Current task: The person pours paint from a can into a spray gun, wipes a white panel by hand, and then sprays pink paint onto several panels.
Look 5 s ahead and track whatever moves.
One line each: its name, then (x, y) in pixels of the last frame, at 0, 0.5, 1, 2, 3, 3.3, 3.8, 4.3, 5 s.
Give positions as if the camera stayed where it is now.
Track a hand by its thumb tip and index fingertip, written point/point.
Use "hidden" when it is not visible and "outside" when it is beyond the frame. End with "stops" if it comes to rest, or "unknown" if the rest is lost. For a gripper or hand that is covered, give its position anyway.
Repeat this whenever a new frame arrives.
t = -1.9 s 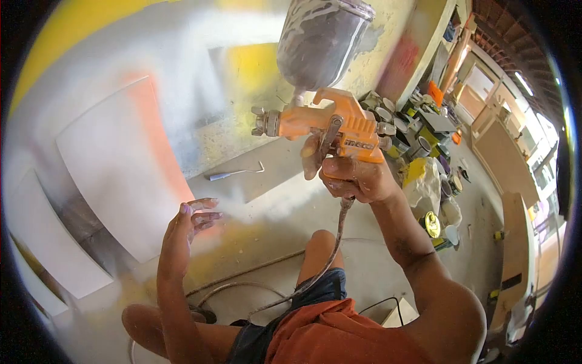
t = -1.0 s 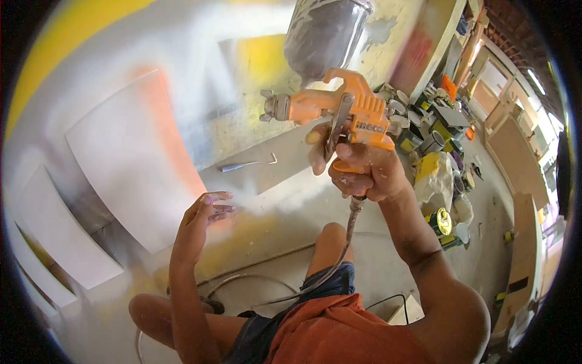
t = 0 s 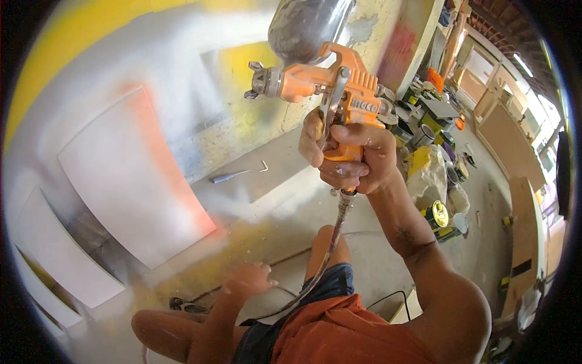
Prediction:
orange spray gun with metal cup: (326, 80) (287, 135) (259, 179) (260, 207) (258, 188) (235, 139) (214, 87) (237, 189) (190, 132)
paint-stained air hose: (309, 288) (292, 281) (264, 267) (279, 293) (273, 281) (257, 268) (244, 258) (252, 292) (215, 265)
left hand: (275, 283)/(265, 272) (273, 305)/(267, 304) (237, 288)/(228, 288) (250, 321)/(245, 317) (245, 314)/(241, 314) (239, 311)/(236, 311) (236, 310)/(233, 310) (210, 314)/(203, 316) (203, 314)/(197, 313)
right hand: (342, 126)/(315, 132) (284, 170)/(280, 164) (264, 198)/(263, 189) (265, 219)/(267, 222) (263, 208)/(264, 210) (236, 162)/(241, 168) (209, 108)/(206, 116) (241, 213)/(246, 217) (185, 164)/(190, 170)

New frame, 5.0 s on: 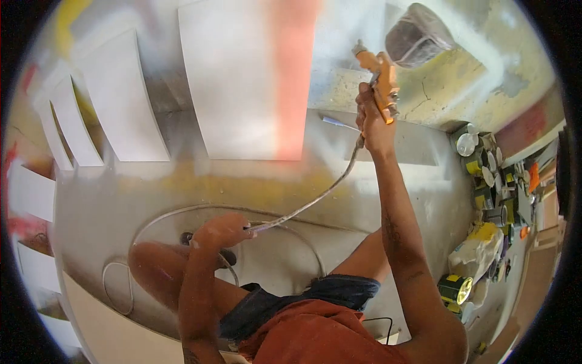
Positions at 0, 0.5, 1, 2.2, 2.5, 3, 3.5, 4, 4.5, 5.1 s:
orange spray gun with metal cup: (385, 66) (325, 177) (342, 78) (262, 175) (262, 144) (258, 143) (254, 93) (242, 169) (234, 83) (220, 139)
paint-stained air hose: (314, 202) (295, 261) (263, 182) (205, 241) (205, 233) (194, 221) (196, 201) (196, 230) (185, 183) (186, 218)
left hand: (252, 236)/(242, 231) (262, 231)/(248, 225) (229, 205)/(221, 204) (179, 206)/(174, 212) (181, 214)/(176, 218) (166, 200)/(160, 210) (173, 205)/(167, 215) (167, 199)/(167, 212) (163, 199)/(162, 210) (160, 199)/(159, 211)
right hand: (360, 90)/(358, 97) (318, 195)/(322, 200) (319, 101)/(318, 107) (252, 188)/(258, 195) (247, 161)/(254, 166) (243, 163)/(250, 161) (238, 116)/(239, 124) (233, 186)/(239, 190) (220, 109)/(218, 119) (210, 158)/(218, 162)

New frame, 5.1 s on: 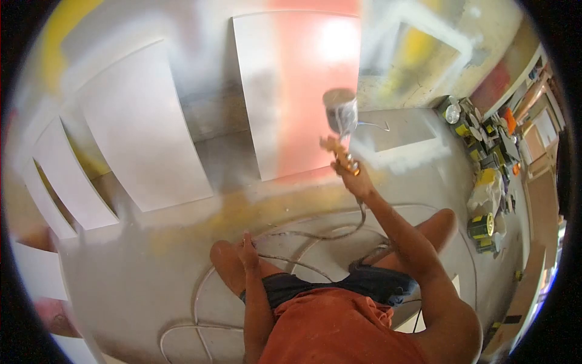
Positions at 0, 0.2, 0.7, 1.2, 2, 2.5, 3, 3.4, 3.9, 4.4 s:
orange spray gun with metal cup: (338, 146) (358, 98) (324, 181) (347, 105) (340, 99) (314, 171) (317, 139) (301, 165) (332, 54) (310, 133)
paint-stained air hose: (307, 235) (300, 202) (303, 250) (289, 205) (288, 208) (299, 245) (287, 229) (289, 242) (262, 199) (282, 230)
left hand: (246, 232)/(250, 246) (242, 233)/(247, 246) (243, 233)/(248, 244) (236, 234)/(242, 240) (240, 233)/(245, 245) (243, 230)/(249, 238) (228, 234)/(234, 241) (230, 232)/(235, 240) (227, 232)/(233, 240) (225, 235)/(230, 243)
right hand: (334, 165)/(336, 168) (340, 122)/(343, 131) (323, 199)/(327, 204) (333, 129)/(334, 136) (324, 130)/(326, 133) (313, 191)/(317, 192) (310, 161)/(312, 162) (299, 185)/(303, 184) (311, 76)/(306, 74) (305, 156)/(307, 160)

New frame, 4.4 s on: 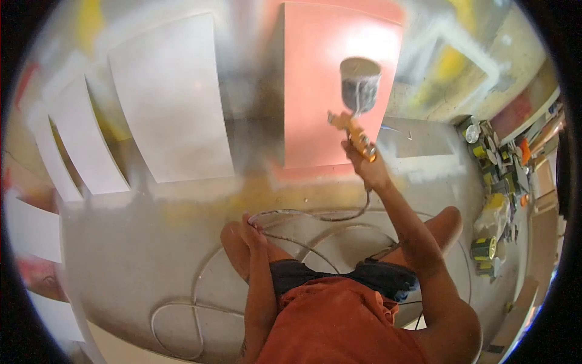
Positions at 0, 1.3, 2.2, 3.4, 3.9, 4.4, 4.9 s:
orange spray gun with metal cup: (353, 124) (353, 153) (365, 139) (407, 116) (388, 141) (389, 162) (423, 112)
paint-stained air hose: (307, 215) (324, 226) (331, 219) (339, 201) (344, 220) (346, 228) (357, 191)
left hand: (245, 214)/(249, 223) (271, 208)/(273, 219) (283, 208)/(285, 221) (280, 211)/(281, 216) (292, 211)/(292, 219) (284, 209)/(286, 216) (288, 207)/(291, 216)
right hand: (345, 144)/(345, 149) (348, 171)/(347, 171) (360, 156)/(360, 155) (395, 135)/(392, 137) (383, 154)/(382, 159) (384, 177)/(385, 179) (407, 126)/(404, 132)

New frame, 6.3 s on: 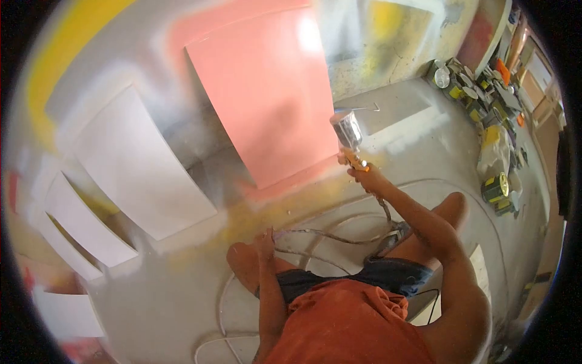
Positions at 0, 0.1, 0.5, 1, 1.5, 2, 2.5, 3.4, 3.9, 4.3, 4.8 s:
orange spray gun with metal cup: (351, 154) (350, 132) (367, 103) (358, 115) (363, 144) (371, 76) (367, 153) (375, 159) (378, 150) (389, 52) (389, 56)
paint-stained air hose: (329, 236) (328, 226) (324, 203) (330, 211) (334, 229) (325, 182) (338, 234) (338, 235) (340, 233) (334, 184) (310, 187)
left hand: (269, 230)/(270, 234) (268, 230)/(269, 234) (258, 231)/(265, 238) (274, 227)/(277, 241) (272, 227)/(275, 239) (277, 226)/(278, 237) (276, 225)/(279, 235) (280, 224)/(280, 238) (285, 227)/(283, 239) (277, 223)/(279, 239) (250, 229)/(258, 235)
right hand: (349, 173)/(354, 176) (346, 147)/(350, 151) (357, 121)/(358, 128) (353, 131)/(353, 131) (361, 158)/(364, 163) (357, 97)/(357, 102) (363, 167)/(367, 172) (374, 172)/(376, 176) (374, 163)/(375, 168) (375, 72)/(376, 83) (379, 77)/(370, 77)

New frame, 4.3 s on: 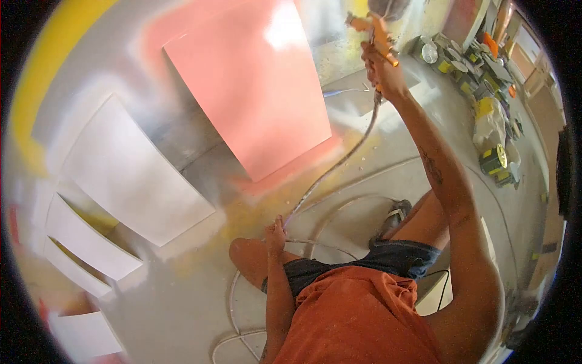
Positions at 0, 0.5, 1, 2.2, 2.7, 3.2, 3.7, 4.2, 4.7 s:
orange spray gun with metal cup: (376, 27) (379, 29) (321, 62) (347, 179) (318, 173) (302, 179) (285, 200) (241, 229) (240, 218)
paint-stained air hose: (332, 169) (307, 175) (283, 198) (319, 231) (318, 218) (299, 211) (253, 234) (205, 257) (200, 262)
left hand: (277, 216)/(281, 232) (251, 224)/(259, 230) (229, 242)/(241, 242) (268, 221)/(272, 230) (281, 203)/(274, 215) (274, 213)/(259, 231) (225, 237)/(222, 230) (192, 240)/(185, 238) (183, 244)/(178, 245)
right hand: (363, 49)/(365, 60) (370, 52)/(359, 54) (305, 87)/(310, 100) (345, 202)/(343, 196) (323, 188)/(320, 184) (310, 191)/(306, 183) (278, 216)/(281, 210) (231, 239)/(235, 237) (229, 224)/(237, 225)

